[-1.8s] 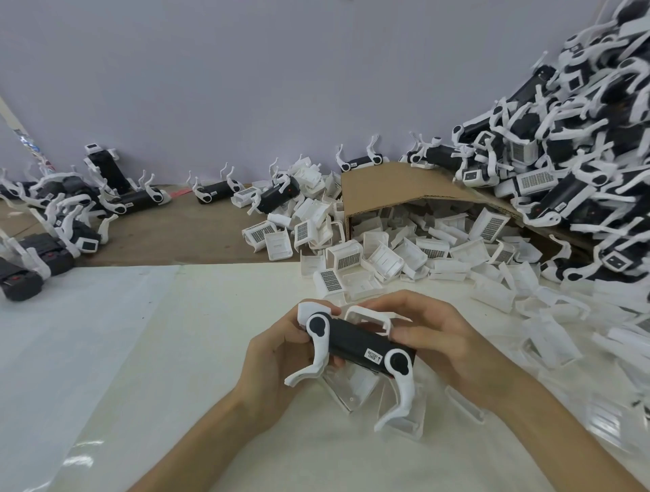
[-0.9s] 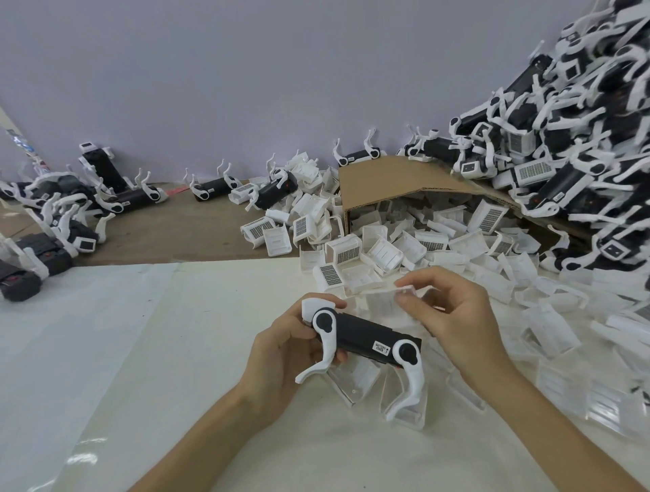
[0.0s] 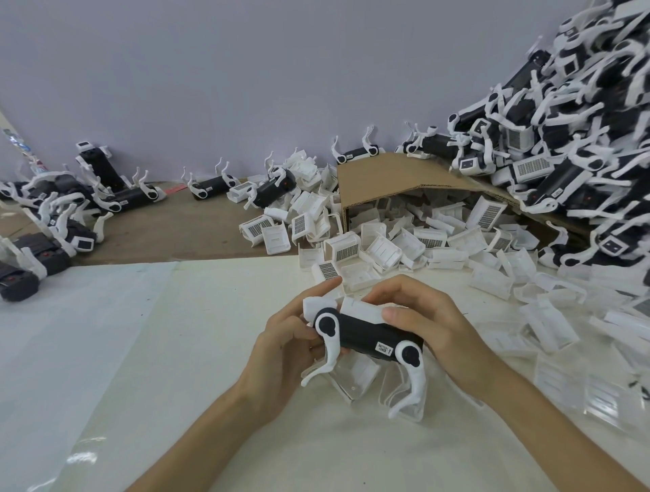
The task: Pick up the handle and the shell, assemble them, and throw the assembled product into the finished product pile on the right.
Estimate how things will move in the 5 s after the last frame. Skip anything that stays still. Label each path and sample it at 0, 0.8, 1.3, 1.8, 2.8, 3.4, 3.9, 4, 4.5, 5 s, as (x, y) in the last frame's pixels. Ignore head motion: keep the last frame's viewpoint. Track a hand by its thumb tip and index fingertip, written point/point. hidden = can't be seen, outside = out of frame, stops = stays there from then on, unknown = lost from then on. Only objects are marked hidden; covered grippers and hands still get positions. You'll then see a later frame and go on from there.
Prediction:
black and white robot dog body: (366, 336) (378, 339) (381, 332) (386, 278) (375, 305) (362, 315) (360, 313) (362, 314) (454, 226) (567, 22)
white shell with grille: (366, 311) (381, 317) (387, 312) (394, 275) (387, 318) (368, 321) (366, 320) (368, 321) (459, 225) hidden
left hand: (316, 336)/(347, 285) (324, 343)/(354, 311) (333, 325)/(359, 297) (315, 294)/(342, 286) (365, 330)/(314, 256) (341, 331)/(340, 291) (341, 333)/(338, 297) (344, 334)/(339, 300) (350, 333)/(347, 272) (357, 336)/(355, 281)
right hand: (383, 313)/(368, 307) (394, 308)/(372, 307) (388, 293)/(360, 316) (404, 283)/(374, 263) (363, 323)/(371, 294) (366, 340)/(364, 294) (366, 335)/(366, 292) (368, 334)/(369, 292) (450, 233)/(454, 224) (581, 21)/(561, 23)

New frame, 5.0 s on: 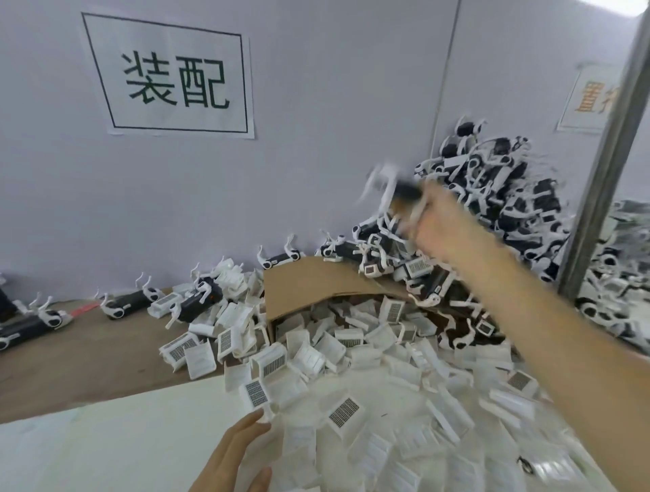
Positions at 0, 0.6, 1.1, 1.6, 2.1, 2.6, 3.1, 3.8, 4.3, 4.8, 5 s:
black and white robot dog body: (199, 301) (199, 301) (199, 301) (212, 291) (209, 310) (198, 456) (219, 450) (255, 454) (264, 465) (263, 464) (268, 460)
white shell with grille: (344, 416) (344, 416) (344, 416) (325, 404) (326, 420) (339, 397) (314, 407) (289, 419) (254, 453) (257, 456) (263, 455)
left hand: (279, 476)/(272, 417) (272, 473)/(276, 416) (202, 369)/(197, 345) (207, 282)/(215, 297) (219, 297)/(232, 313) (280, 428)/(284, 425) (290, 454)/(295, 479) (312, 487)/outside outside outside outside
right hand: (409, 198)/(401, 193) (331, 391)/(327, 369) (340, 395)/(342, 400) (320, 426)/(321, 414) (325, 425)/(314, 418) (341, 385)/(339, 390) (322, 403)/(300, 395) (299, 428)/(287, 392) (275, 485)/(256, 435) (273, 473)/(253, 442) (283, 445)/(261, 434)

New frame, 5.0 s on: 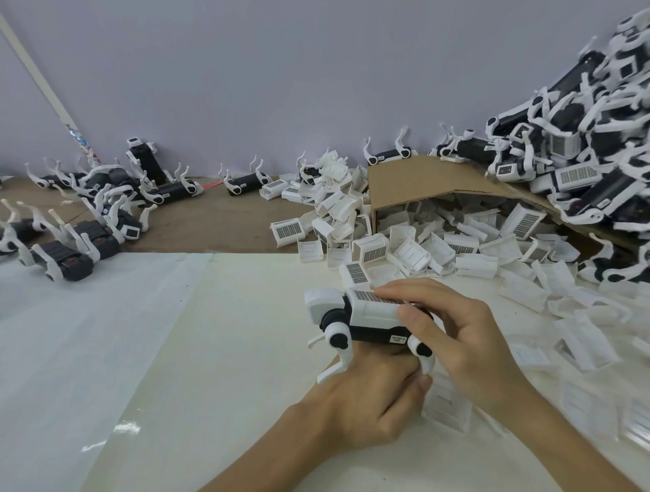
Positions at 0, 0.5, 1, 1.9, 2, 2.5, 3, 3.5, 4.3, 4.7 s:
black and white robot dog body: (372, 324) (372, 318) (392, 335) (402, 280) (400, 281) (414, 293) (414, 302) (412, 297) (413, 295) (384, 290)
white shell with grille: (377, 309) (377, 303) (404, 326) (397, 299) (395, 300) (408, 318) (410, 321) (406, 315) (408, 312) (372, 300)
left hand: (420, 364)/(399, 385) (423, 365)/(403, 383) (410, 396)/(410, 399) (403, 319)/(411, 291) (402, 319)/(416, 296) (403, 321)/(413, 284) (409, 330)/(411, 292) (405, 323)/(409, 290) (402, 323)/(416, 319) (361, 278)/(395, 285)
right hand: (397, 308)/(375, 293) (399, 306)/(384, 290) (411, 305)/(379, 304) (398, 312)/(408, 263) (396, 313)/(407, 263) (401, 308)/(395, 275) (410, 304)/(392, 286) (399, 311)/(387, 289) (392, 310)/(413, 282) (390, 316)/(398, 273)

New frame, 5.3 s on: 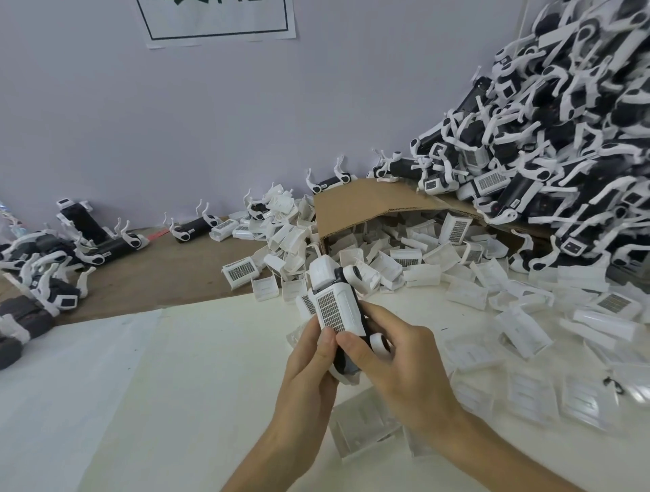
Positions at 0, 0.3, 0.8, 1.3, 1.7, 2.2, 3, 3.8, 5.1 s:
black and white robot dog body: (339, 312) (333, 316) (355, 323) (338, 322) (353, 319) (353, 331) outside hidden hidden
white shell with grille: (337, 310) (333, 317) (358, 333) (326, 338) (336, 327) (348, 331) outside hidden hidden
left hand: (335, 329)/(356, 303) (337, 334)/(344, 300) (359, 350)/(341, 295) (327, 349)/(324, 306) (324, 339)/(319, 298) (362, 368)/(340, 312) (322, 319)/(308, 260) (314, 333)/(294, 301) unknown
right hand: (337, 333)/(336, 301) (336, 335)/(327, 304) (352, 321)/(338, 311) (346, 343)/(355, 276) (358, 337)/(368, 306) (376, 298)/(364, 279) (523, 43)/(487, 65) (403, 321)/(410, 331) unknown

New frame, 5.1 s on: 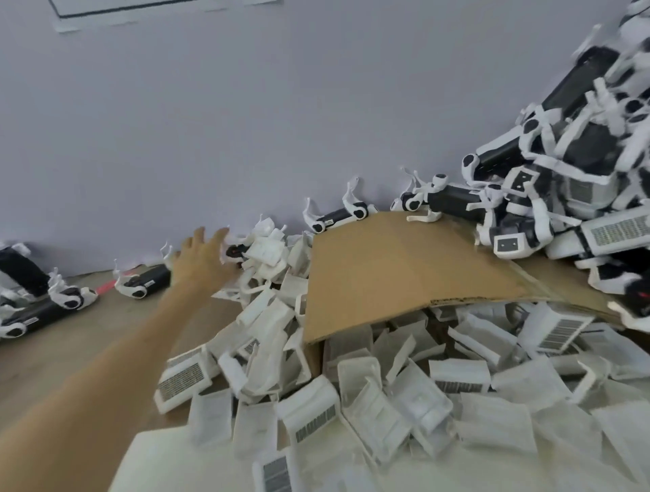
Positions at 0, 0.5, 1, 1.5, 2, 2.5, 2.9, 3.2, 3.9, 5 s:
black and white robot dog body: (238, 252) (227, 290) (202, 387) hidden outside outside outside outside outside outside

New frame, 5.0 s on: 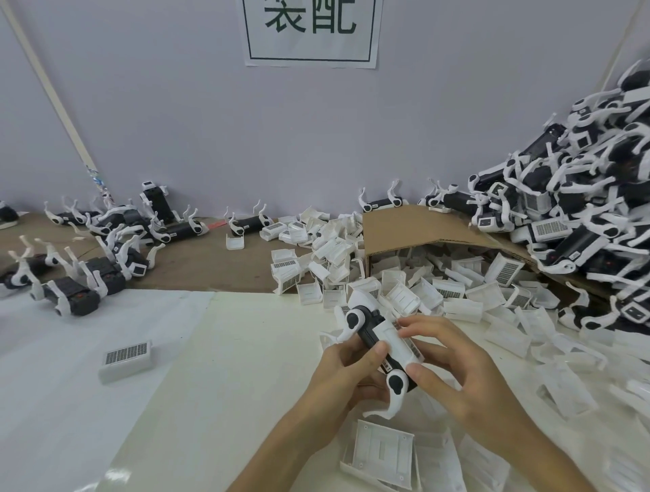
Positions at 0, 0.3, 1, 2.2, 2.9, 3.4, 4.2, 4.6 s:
white shell with grille: (398, 343) (397, 342) (393, 341) (393, 353) (385, 351) (389, 360) (403, 361) (403, 359)
left hand: (391, 344)/(398, 341) (395, 347)/(401, 344) (389, 343)/(395, 342) (404, 339)/(409, 326) (406, 344)/(407, 337) (399, 331)/(414, 339) (407, 335)/(427, 350) (409, 334)/(426, 343)
right hand: (404, 366)/(397, 337) (406, 365)/(396, 335) (407, 363)/(395, 335) (386, 381)/(390, 329) (388, 369)/(381, 331) (399, 360)/(382, 333) (380, 375)/(385, 342) (385, 374)/(385, 338)

